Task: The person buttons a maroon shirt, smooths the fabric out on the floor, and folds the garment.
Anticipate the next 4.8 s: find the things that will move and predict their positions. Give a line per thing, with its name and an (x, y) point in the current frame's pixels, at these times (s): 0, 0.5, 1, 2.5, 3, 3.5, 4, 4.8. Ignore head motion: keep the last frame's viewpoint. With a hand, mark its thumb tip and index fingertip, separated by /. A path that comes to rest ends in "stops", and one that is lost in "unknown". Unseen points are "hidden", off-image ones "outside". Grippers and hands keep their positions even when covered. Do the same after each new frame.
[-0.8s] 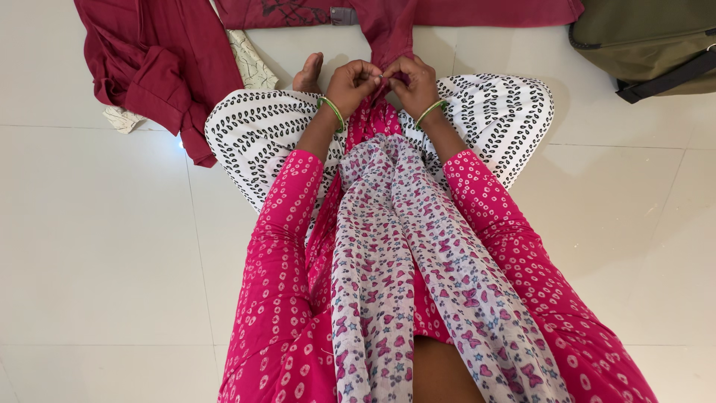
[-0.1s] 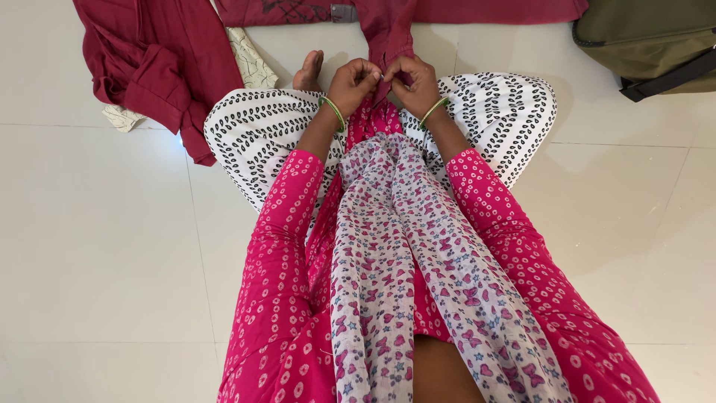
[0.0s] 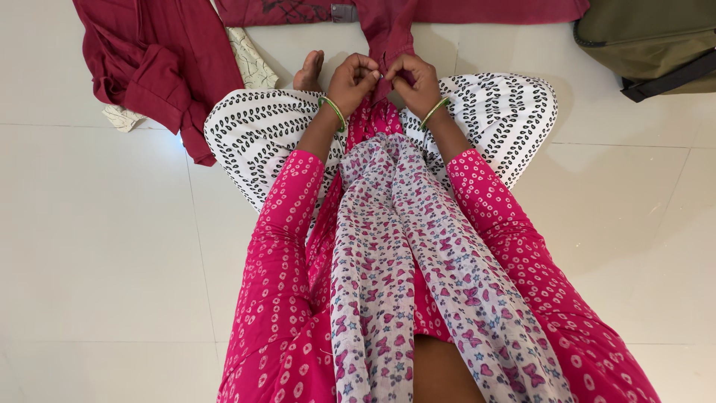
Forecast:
left hand: (377, 75)/(375, 70) (379, 72)/(377, 64) (383, 67)/(379, 59) (384, 58)/(387, 51) (386, 69)/(390, 51) (387, 68)/(395, 51) (388, 68)/(389, 56) (389, 48)/(388, 42)
right hand: (395, 79)/(391, 78) (384, 77)/(391, 65) (391, 76)/(393, 55) (394, 66)/(406, 34) (398, 69)/(407, 27) (400, 63)/(413, 20) (396, 66)/(413, 18) (404, 52)/(427, 7)

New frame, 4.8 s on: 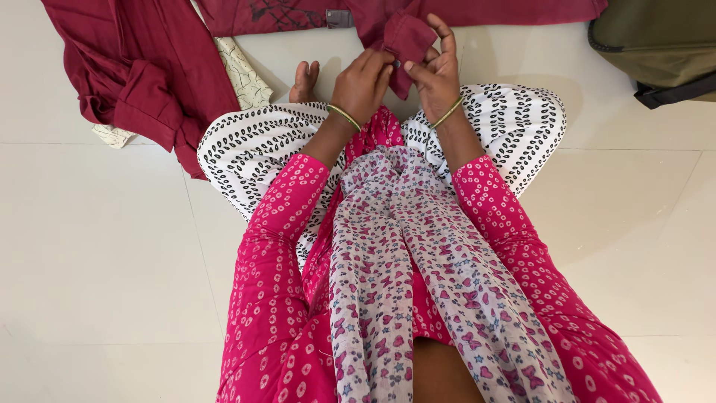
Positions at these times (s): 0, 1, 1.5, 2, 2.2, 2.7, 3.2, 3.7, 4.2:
maroon button-up shirt with black print: (394, 22) outside outside outside outside outside outside outside outside
left hand: (389, 66)/(388, 60) outside outside outside outside outside (253, 7)/outside outside outside
right hand: (406, 67)/(431, 17) outside outside outside outside outside outside outside outside

